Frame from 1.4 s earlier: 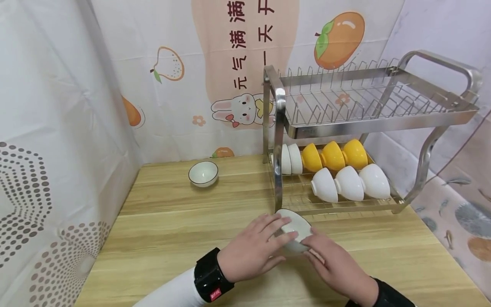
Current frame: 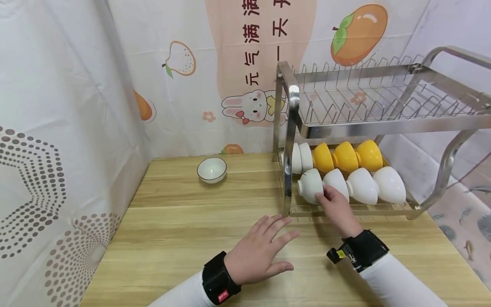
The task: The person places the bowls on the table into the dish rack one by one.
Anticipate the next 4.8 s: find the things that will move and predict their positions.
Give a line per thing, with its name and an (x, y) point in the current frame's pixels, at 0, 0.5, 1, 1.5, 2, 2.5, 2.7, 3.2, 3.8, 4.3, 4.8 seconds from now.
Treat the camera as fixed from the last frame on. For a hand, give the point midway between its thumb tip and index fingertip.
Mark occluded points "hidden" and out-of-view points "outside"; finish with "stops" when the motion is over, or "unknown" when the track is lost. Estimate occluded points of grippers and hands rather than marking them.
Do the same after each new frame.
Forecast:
white bowl with dark rim: (212, 170) (212, 170) (212, 170) (212, 170) (212, 170) (213, 168) (213, 168) (227, 193) (285, 251) (295, 251) (316, 220)
left hand: (301, 251) (296, 248) (282, 241) (267, 224) (230, 178) (222, 178) (221, 180) (234, 209) (281, 273) (288, 269) (289, 256)
right hand: (322, 192) (324, 191) (329, 229) (329, 251) (346, 269) (345, 270) (344, 269) (333, 263) (299, 269) (306, 277) (327, 230)

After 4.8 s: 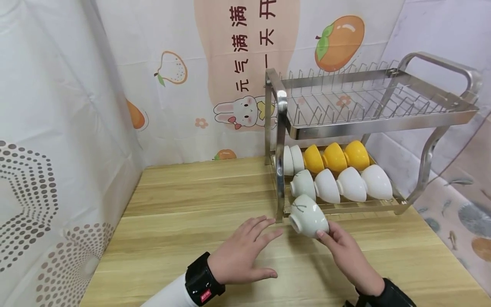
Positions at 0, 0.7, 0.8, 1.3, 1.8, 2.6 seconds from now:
white bowl with dark rim: (308, 217) (302, 191) (301, 191) (296, 187) (291, 188) (290, 187)
right hand: (320, 228) (314, 194) (314, 192) (308, 186) stops

